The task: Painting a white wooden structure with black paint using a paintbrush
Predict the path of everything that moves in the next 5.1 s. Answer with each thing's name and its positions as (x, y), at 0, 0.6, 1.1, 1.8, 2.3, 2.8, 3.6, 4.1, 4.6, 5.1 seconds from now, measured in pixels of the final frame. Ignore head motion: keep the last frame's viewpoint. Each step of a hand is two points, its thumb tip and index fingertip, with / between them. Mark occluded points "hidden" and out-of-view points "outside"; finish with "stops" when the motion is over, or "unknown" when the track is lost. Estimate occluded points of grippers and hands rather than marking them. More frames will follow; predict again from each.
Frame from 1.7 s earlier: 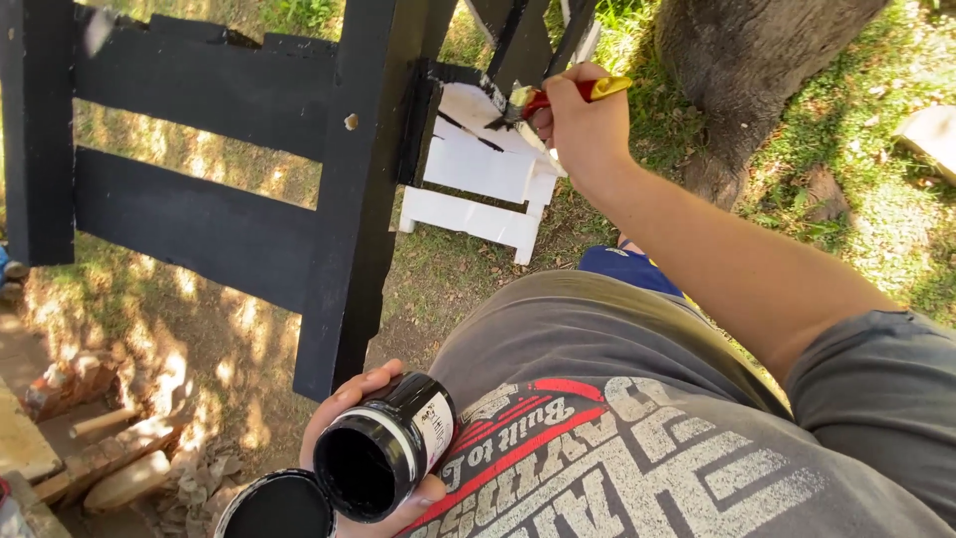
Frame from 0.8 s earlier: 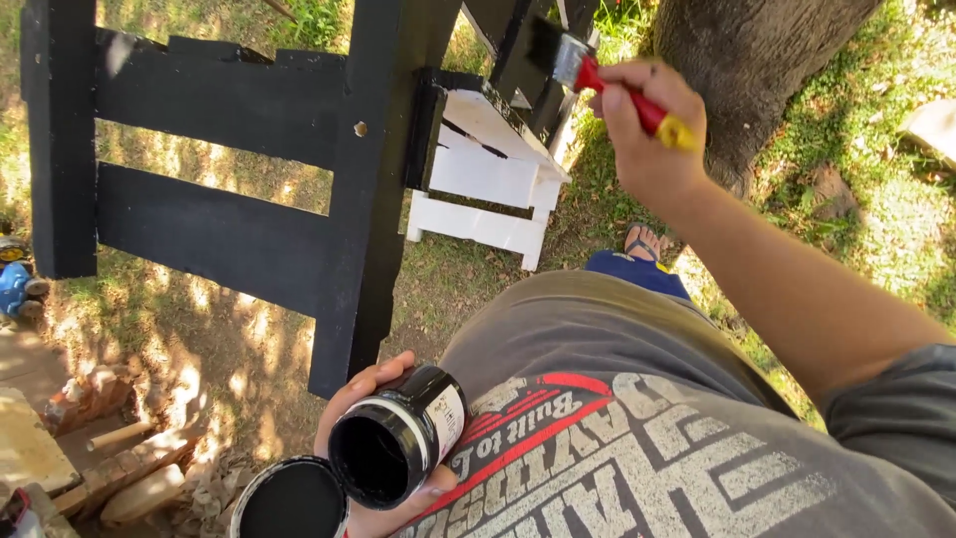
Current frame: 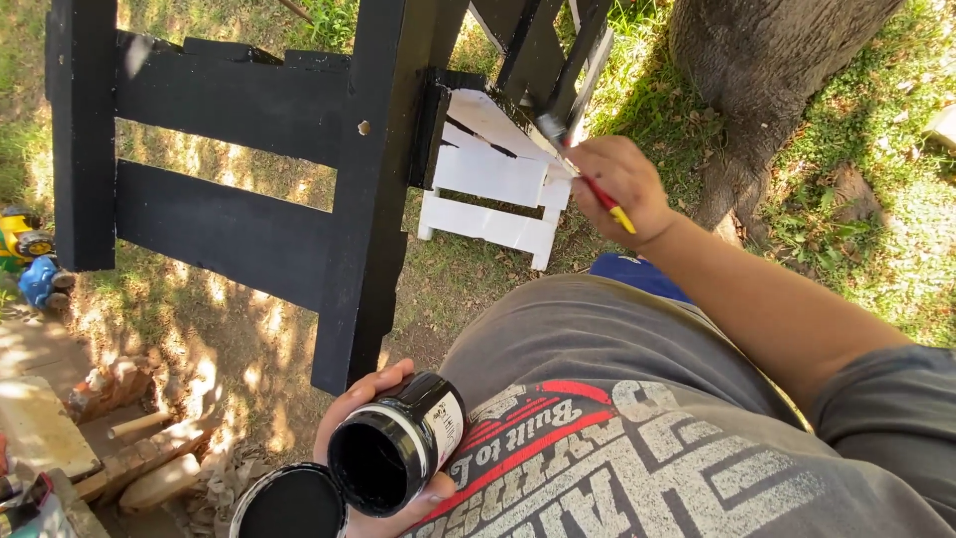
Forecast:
paintbrush with red and yellow handle: (580, 172) (563, 170) (579, 164) (548, 155) (561, 171) (583, 157) (550, 161) (546, 77) (623, 143) (591, 140)
left hand: (441, 485)/(369, 387) (434, 492)/(359, 396) (430, 491)/(355, 398) (443, 488)/(365, 396) (437, 495)/(360, 404) (434, 487)/(359, 394) (434, 484)/(358, 386) (441, 488)/(365, 391) (447, 483)/(376, 381) (449, 486)/(374, 380)
right hand: (576, 180)/(566, 162) (559, 179)/(547, 161) (580, 178)/(569, 161) (546, 164)/(530, 152) (559, 185)/(549, 172) (584, 154)/(568, 163) (547, 173)/(533, 160) (538, 87)/(522, 93) (618, 150)/(603, 142) (584, 143)/(574, 140)

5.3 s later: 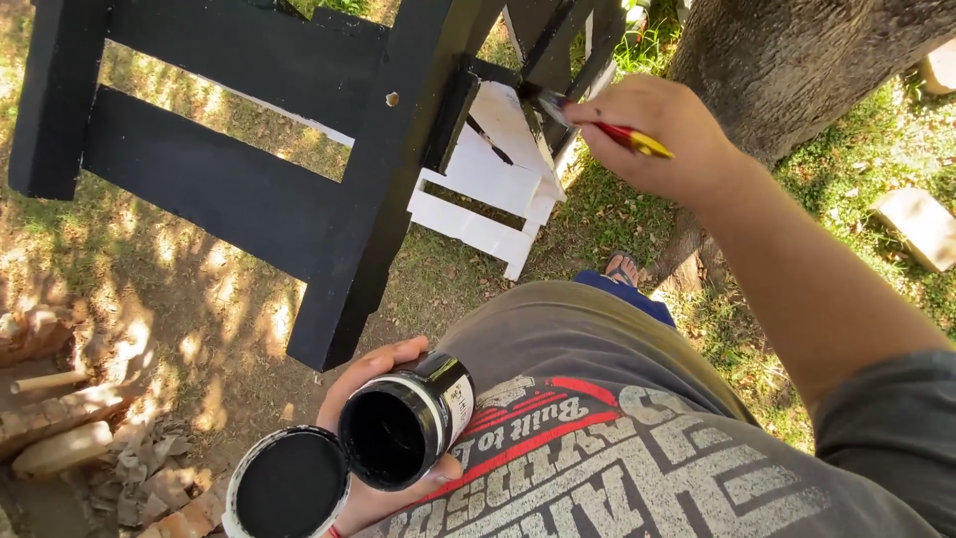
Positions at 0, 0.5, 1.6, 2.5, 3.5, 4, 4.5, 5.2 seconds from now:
paintbrush with red and yellow handle: (595, 126) (678, 121) (720, 217) (637, 115) (599, 86) (620, 107) (620, 114) (633, 114)
black paint jar with open lid: (403, 421) (387, 405) (404, 386) (401, 392) (443, 385) (456, 388) (469, 388) (480, 379)
left hand: (450, 471)/(387, 356) (432, 454)/(371, 347) (446, 435)/(401, 325) (442, 433)/(392, 330) (486, 426)/(429, 325) (502, 430)/(438, 331) (513, 427)/(446, 330) (520, 417)/(453, 321)
right hand: (585, 128)/(568, 129) (663, 133)/(660, 160) (723, 228)/(708, 230) (628, 114)/(614, 125) (597, 94)/(581, 92) (617, 112)/(606, 108) (616, 118)/(604, 116) (629, 120)/(613, 118)

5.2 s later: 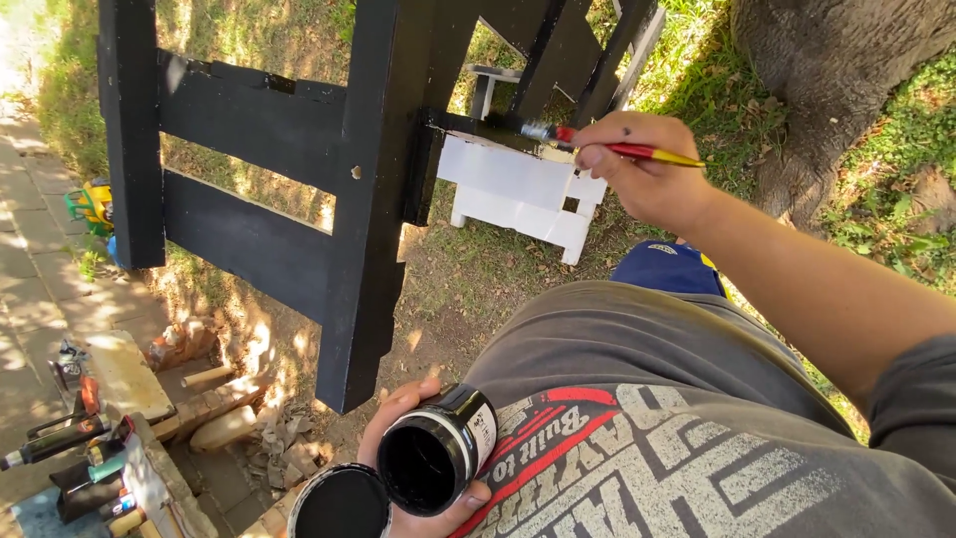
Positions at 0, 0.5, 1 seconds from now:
paintbrush with red and yellow handle: (595, 143) (546, 162) (544, 183)
right hand: (589, 152)/(575, 149) (546, 183)/(530, 180) (547, 205)/(538, 209)

